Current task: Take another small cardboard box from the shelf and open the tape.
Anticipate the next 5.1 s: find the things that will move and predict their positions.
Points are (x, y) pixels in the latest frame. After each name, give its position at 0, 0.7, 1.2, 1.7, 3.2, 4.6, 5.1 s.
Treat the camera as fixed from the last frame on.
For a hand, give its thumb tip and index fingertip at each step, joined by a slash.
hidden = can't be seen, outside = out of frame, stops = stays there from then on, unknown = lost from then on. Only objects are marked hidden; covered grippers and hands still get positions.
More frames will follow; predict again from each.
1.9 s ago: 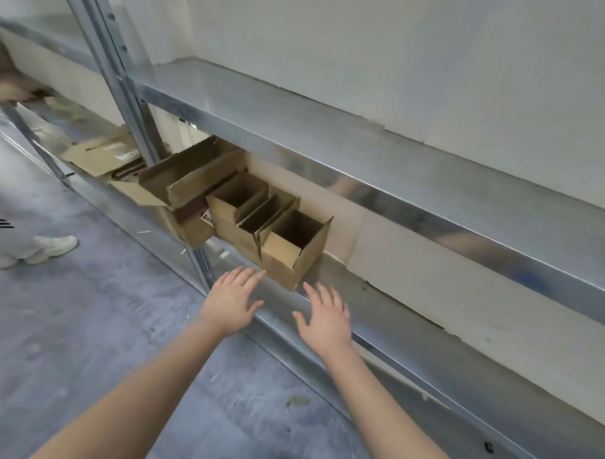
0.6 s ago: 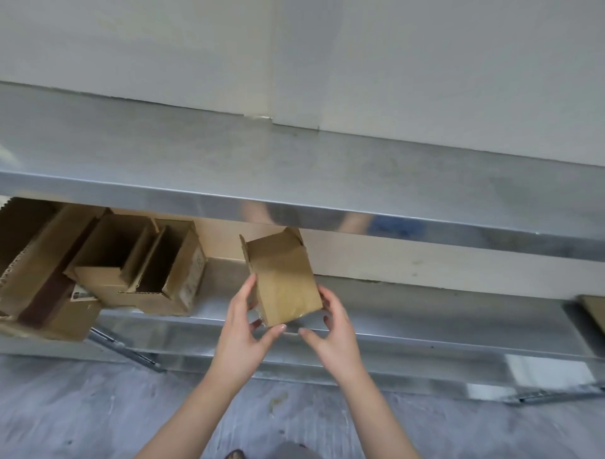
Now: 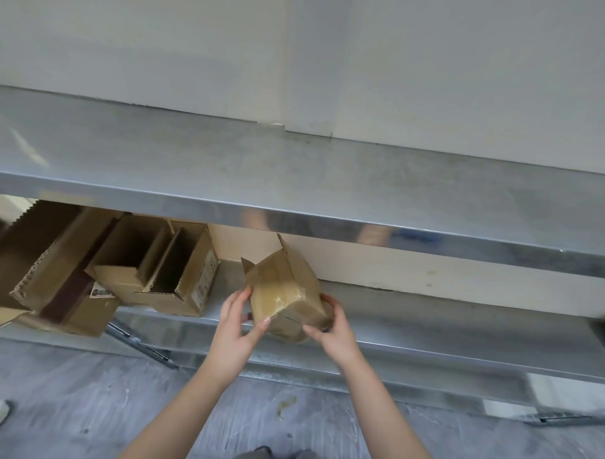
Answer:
small cardboard box: (285, 292) (317, 310) (323, 306) (336, 318) (310, 315) stops
left hand: (274, 316)/(255, 284) (289, 320)/(284, 290) (299, 314)/(279, 273) (309, 320)/(299, 284) (286, 318)/(277, 284) (289, 315)/(279, 281) (289, 316)/(277, 277)
right hand: (300, 331)/(315, 297) (338, 332)/(366, 305) (350, 310)/(367, 285) (364, 322)/(378, 300) (350, 327)/(346, 311) (348, 330)/(353, 341) (360, 308)/(365, 308)

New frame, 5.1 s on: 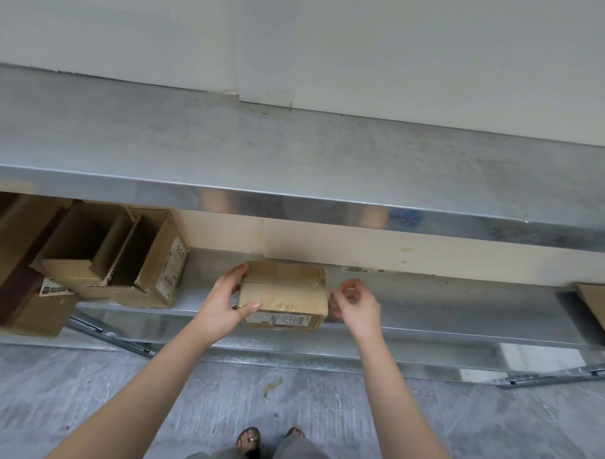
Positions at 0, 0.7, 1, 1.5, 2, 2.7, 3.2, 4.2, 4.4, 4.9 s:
right hand: (334, 290)/(339, 290) (338, 278)/(333, 279) (337, 281)/(330, 283) (345, 264)/(342, 266) (336, 276)/(326, 275) (330, 267)/(324, 266) (344, 286)/(342, 284) (324, 303)/(323, 295) (325, 300)/(321, 296) (335, 280)/(338, 275)

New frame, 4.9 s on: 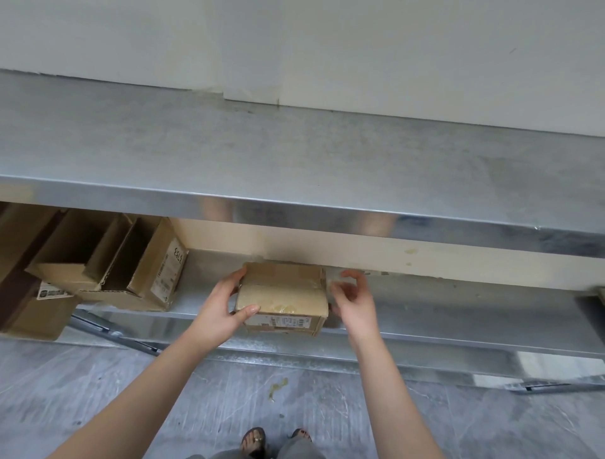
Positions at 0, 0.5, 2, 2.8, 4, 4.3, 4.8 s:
strip of clear packing tape: (317, 286) (321, 287) (322, 283) (309, 286) (279, 280) (284, 281) (237, 277)
left hand: (258, 304)/(245, 265) (259, 304)/(244, 265) (315, 283)/(319, 275) (309, 283)/(302, 286) (277, 285)/(282, 278) (287, 283)/(279, 261) (235, 275)/(229, 274)
right hand: (334, 284)/(337, 279) (322, 287)/(328, 281) (309, 299)/(321, 275) (308, 312)/(318, 260) stops

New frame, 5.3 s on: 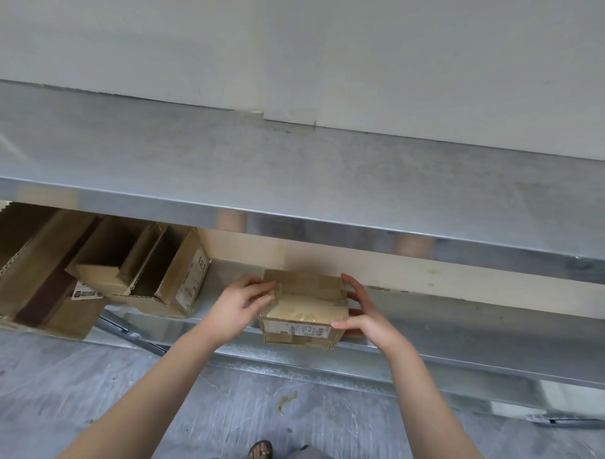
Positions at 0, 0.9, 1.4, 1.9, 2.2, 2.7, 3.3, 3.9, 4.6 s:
strip of clear packing tape: (273, 291) (256, 289) (260, 287) (258, 285) (257, 284) (259, 283) (259, 283) (265, 281) (269, 285)
left hand: (269, 295)/(275, 282) (250, 285)/(251, 287) (265, 295)/(270, 282) (260, 316)/(253, 320) (260, 315)/(250, 313) (256, 316)/(250, 318) (262, 318)/(252, 320) (262, 313)/(254, 321) (247, 298)/(241, 301)
right hand: (329, 325)/(338, 274) (328, 323)/(337, 275) (326, 324)/(331, 269) (313, 323)/(334, 275) stops

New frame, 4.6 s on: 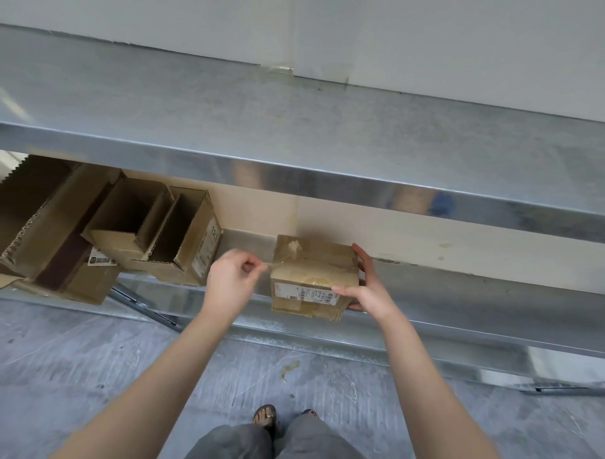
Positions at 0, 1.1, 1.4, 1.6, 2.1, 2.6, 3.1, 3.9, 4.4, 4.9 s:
strip of clear packing tape: (287, 254) (280, 238) (282, 237) (279, 236) (278, 233) (281, 234) (264, 218) (262, 274) (259, 355) (259, 355)
left hand: (265, 266)/(260, 269) (265, 242)/(268, 244) (280, 239)/(275, 244) (270, 237)/(269, 241) (275, 232)/(278, 231) (282, 232)/(282, 226) (270, 217)/(266, 212) (254, 245)/(263, 264) (284, 270)/(277, 243) (287, 279)/(285, 246)
right hand: (329, 288)/(350, 244) (332, 289)/(349, 244) (333, 288)/(348, 243) (336, 288)/(350, 244) (333, 289)/(348, 243) (332, 286)/(347, 242) (332, 286)/(347, 242) (331, 284)/(348, 242) (330, 287)/(353, 241) (350, 280)/(357, 254)

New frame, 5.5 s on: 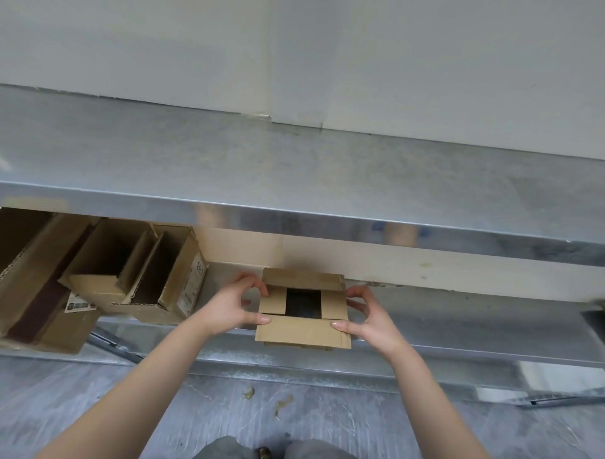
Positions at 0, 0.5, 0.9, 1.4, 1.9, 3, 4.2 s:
left hand: (271, 317)/(271, 293) (269, 322)/(273, 255) (283, 311)/(290, 269) (278, 305)/(279, 268) (251, 306)/(246, 268) (272, 319)/(265, 294) (264, 329)/(272, 297)
right hand: (330, 322)/(344, 293) (329, 323)/(335, 262) (329, 321)/(331, 277) (334, 313)/(333, 279) (361, 321)/(368, 283) (329, 331)/(343, 279) (344, 332)/(357, 300)

